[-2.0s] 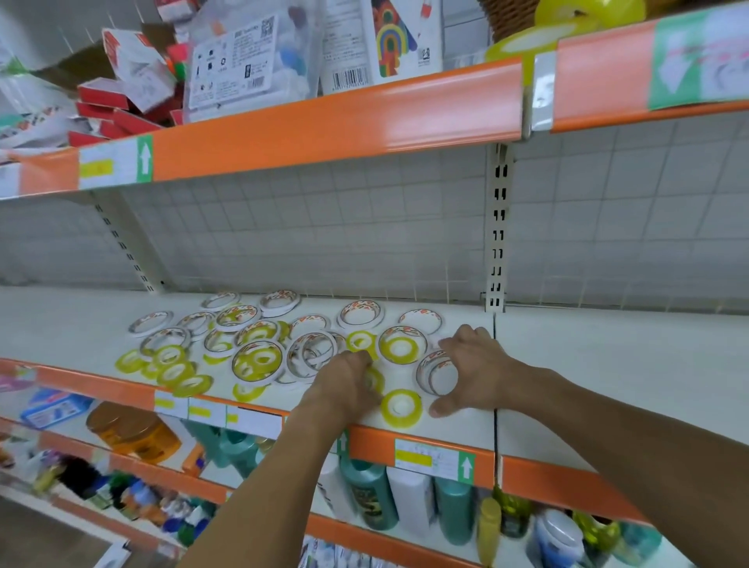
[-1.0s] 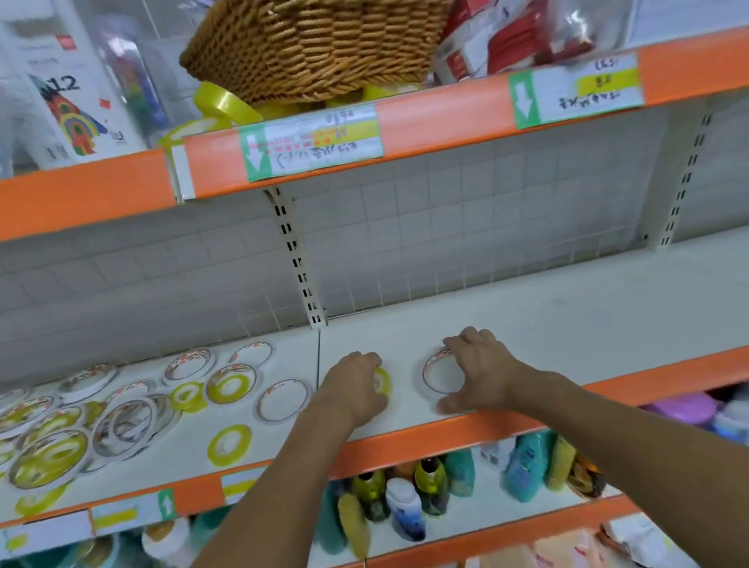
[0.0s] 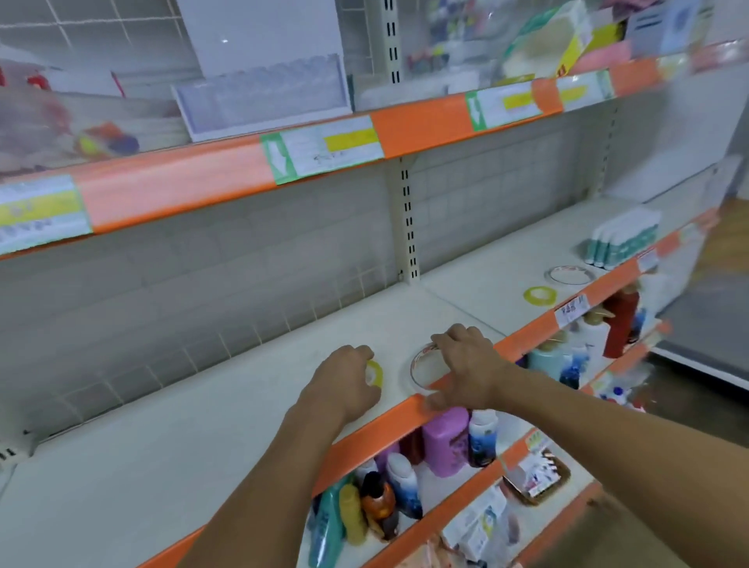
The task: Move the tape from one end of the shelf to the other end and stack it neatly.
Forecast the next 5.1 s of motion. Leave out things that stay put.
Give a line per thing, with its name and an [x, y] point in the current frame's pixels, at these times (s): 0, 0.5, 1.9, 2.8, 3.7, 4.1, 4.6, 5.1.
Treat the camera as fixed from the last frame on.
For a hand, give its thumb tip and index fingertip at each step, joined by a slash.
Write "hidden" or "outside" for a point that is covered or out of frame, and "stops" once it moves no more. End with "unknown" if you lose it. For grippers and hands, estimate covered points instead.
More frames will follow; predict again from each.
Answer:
small yellow tape roll: [373, 374] [484, 308] [562, 276] [564, 278] [571, 274] [570, 277] [569, 280] hidden
thin white tape ring: [431, 368] [525, 316] [555, 278] [553, 280] [552, 279] [555, 277] [555, 277] hidden
left hand: [378, 384]/[373, 348] [483, 322]/[480, 298] [558, 288]/[537, 277] [558, 293]/[537, 277] [570, 285]/[530, 271] [518, 300]/[484, 303] [441, 366]/[406, 373] [317, 494]/[278, 498]
right hand: [421, 403]/[431, 337] [517, 334]/[532, 287] [567, 285]/[564, 253] [566, 288]/[562, 256] [568, 283]/[565, 249] [539, 281]/[515, 262] [468, 355]/[439, 339] [346, 470]/[328, 442]

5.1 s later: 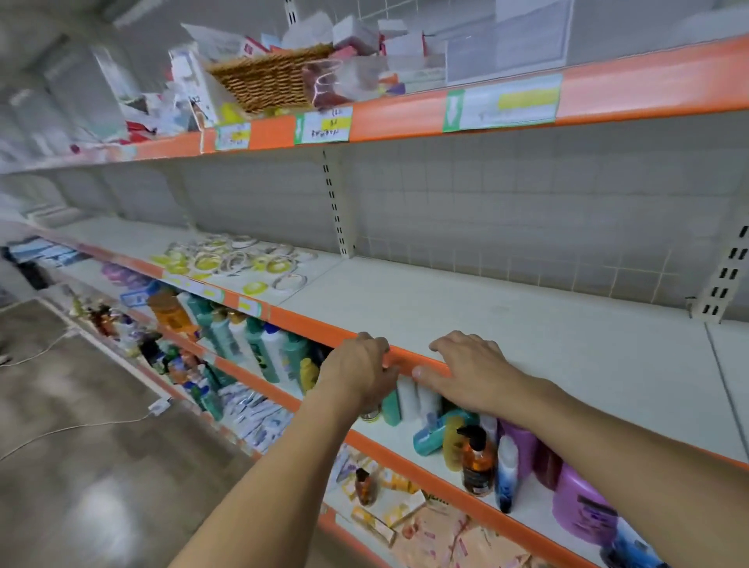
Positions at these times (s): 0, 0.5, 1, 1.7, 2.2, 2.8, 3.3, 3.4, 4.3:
small yellow tape roll: [255, 287] [255, 287] [255, 287] [255, 287] [260, 286] [283, 285] [305, 284] [318, 286] [477, 336]
thin white tape ring: [289, 282] [289, 282] [289, 282] [289, 282] [288, 285] [300, 287] [348, 293] [362, 296] [535, 364]
left hand: [396, 363]/[384, 349] [296, 343]/[283, 334] [262, 296]/[251, 297] [262, 287]/[262, 277] [263, 288]/[266, 279] [261, 280]/[262, 273] [304, 289]/[314, 276] [318, 290]/[328, 278] [477, 343]/[495, 324]
right hand: [414, 366]/[431, 351] [312, 344]/[328, 332] [277, 296]/[294, 285] [261, 285]/[289, 261] [263, 283]/[287, 266] [270, 287]/[305, 271] [314, 290]/[352, 276] [326, 293]/[365, 280] [482, 352]/[545, 341]

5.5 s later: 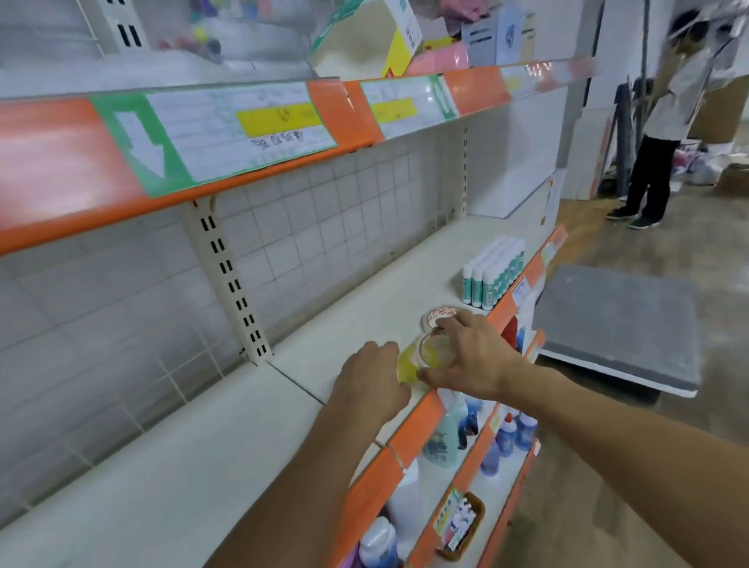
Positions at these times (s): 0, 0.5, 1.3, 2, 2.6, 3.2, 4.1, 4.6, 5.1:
small yellow tape roll: [406, 368] [432, 346] [430, 343] [426, 343] [426, 345] hidden hidden hidden hidden
thin white tape ring: [435, 349] [454, 315] [450, 314] [459, 309] [464, 307] [471, 296] hidden hidden hidden
left hand: [404, 378]/[395, 352] [433, 351]/[414, 332] [435, 347]/[417, 333] [435, 345]/[410, 339] [444, 349]/[397, 341] [408, 382]/[369, 388] outside unknown
right hand: [416, 371]/[435, 321] [447, 334]/[444, 291] [444, 334]/[430, 293] [454, 339]/[429, 302] [459, 340]/[422, 297] [428, 364]/[391, 340] outside unknown

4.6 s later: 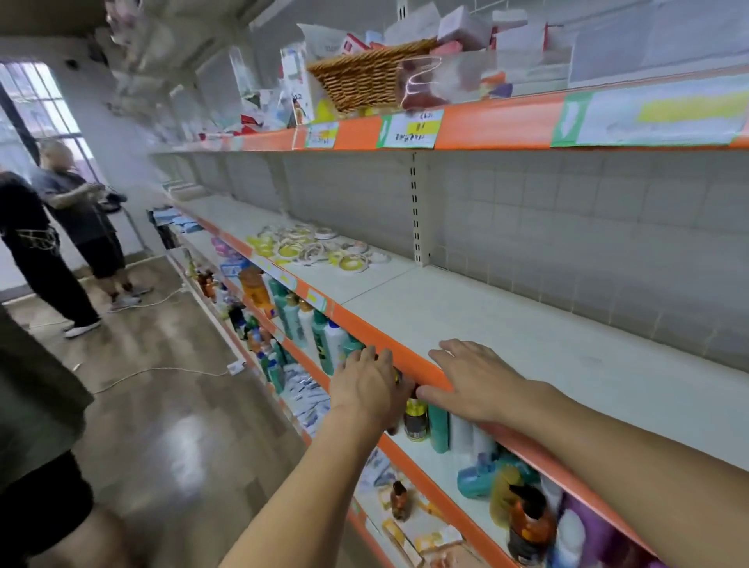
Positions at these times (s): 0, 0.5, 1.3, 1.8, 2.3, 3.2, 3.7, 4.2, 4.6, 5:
small yellow tape roll: hidden [335, 257] [335, 257] hidden hidden [337, 257] [349, 266] [387, 289] [445, 311] [527, 359]
thin white tape ring: [352, 262] [352, 262] [352, 262] [352, 262] [351, 266] [350, 268] [365, 277] [411, 300] [473, 331] [570, 391]
left hand: [413, 376]/[388, 355] [336, 315]/[320, 307] [310, 272]/[313, 255] [327, 264]/[336, 241] [335, 264]/[348, 245] [327, 265]/[337, 254] [342, 266]/[356, 255] [378, 284]/[396, 277] [432, 305]/[457, 299] [518, 351]/[551, 342]
right hand: [416, 385]/[429, 349] [352, 319]/[368, 304] [321, 272]/[340, 258] [318, 258]/[348, 245] [328, 263]/[350, 255] [328, 267]/[353, 248] [339, 276]/[368, 256] [378, 294]/[416, 274] [433, 322]/[481, 301] [516, 374]/[588, 354]

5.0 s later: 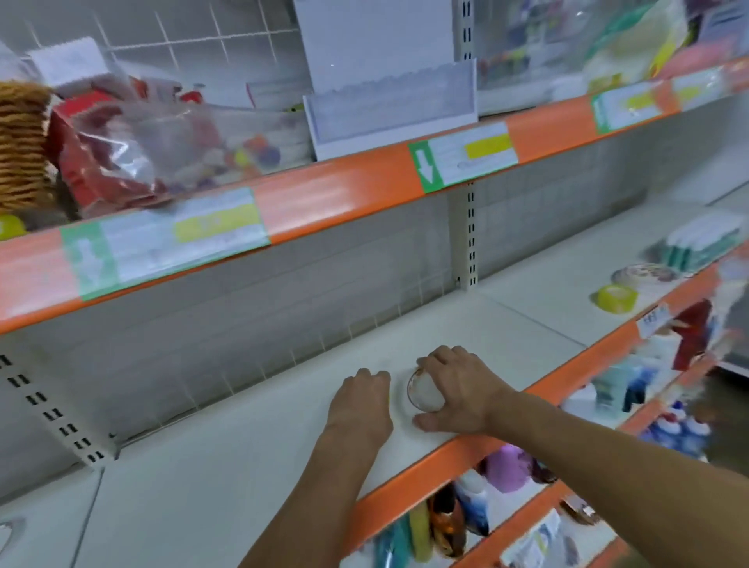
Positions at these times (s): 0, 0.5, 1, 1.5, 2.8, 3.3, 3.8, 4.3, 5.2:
small yellow tape roll: [386, 402] [512, 346] [582, 285] [607, 269] [631, 285] [630, 285] [628, 288] [623, 286] [630, 285]
thin white tape ring: [427, 390] [539, 342] [621, 281] [652, 262] [660, 265] stops
left hand: [379, 404]/[384, 373] [504, 354]/[504, 330] [582, 291]/[577, 275] [612, 275]/[596, 261] [639, 290]/[613, 274] [643, 291]/[616, 276] [641, 293]/[614, 276] [639, 288]/[610, 278] [658, 298]/[588, 280]
right hand: [410, 418]/[415, 355] [526, 362]/[530, 315] [607, 296]/[612, 258] [650, 276]/[641, 244] [664, 279]/[631, 248] [660, 281]/[636, 258] [661, 283]/[632, 257] [660, 288]/[624, 258] [661, 284]/[618, 242]

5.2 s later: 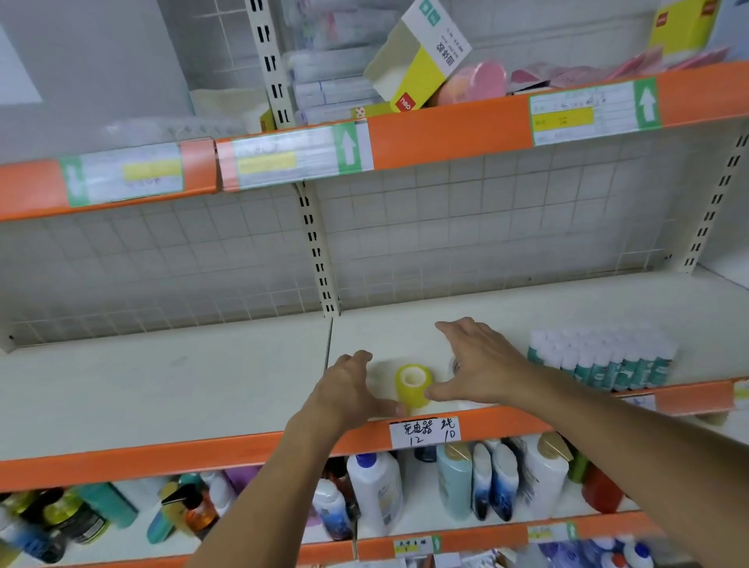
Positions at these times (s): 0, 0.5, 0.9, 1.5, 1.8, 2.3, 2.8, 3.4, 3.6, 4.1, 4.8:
left hand: [408, 407]/[371, 351] [271, 406]/[246, 384] [149, 434]/[120, 423] outside outside outside outside outside outside outside outside
right hand: [423, 391]/[435, 319] [290, 399]/[314, 353] [169, 429]/[210, 395] outside/[29, 428] outside outside outside outside outside outside outside

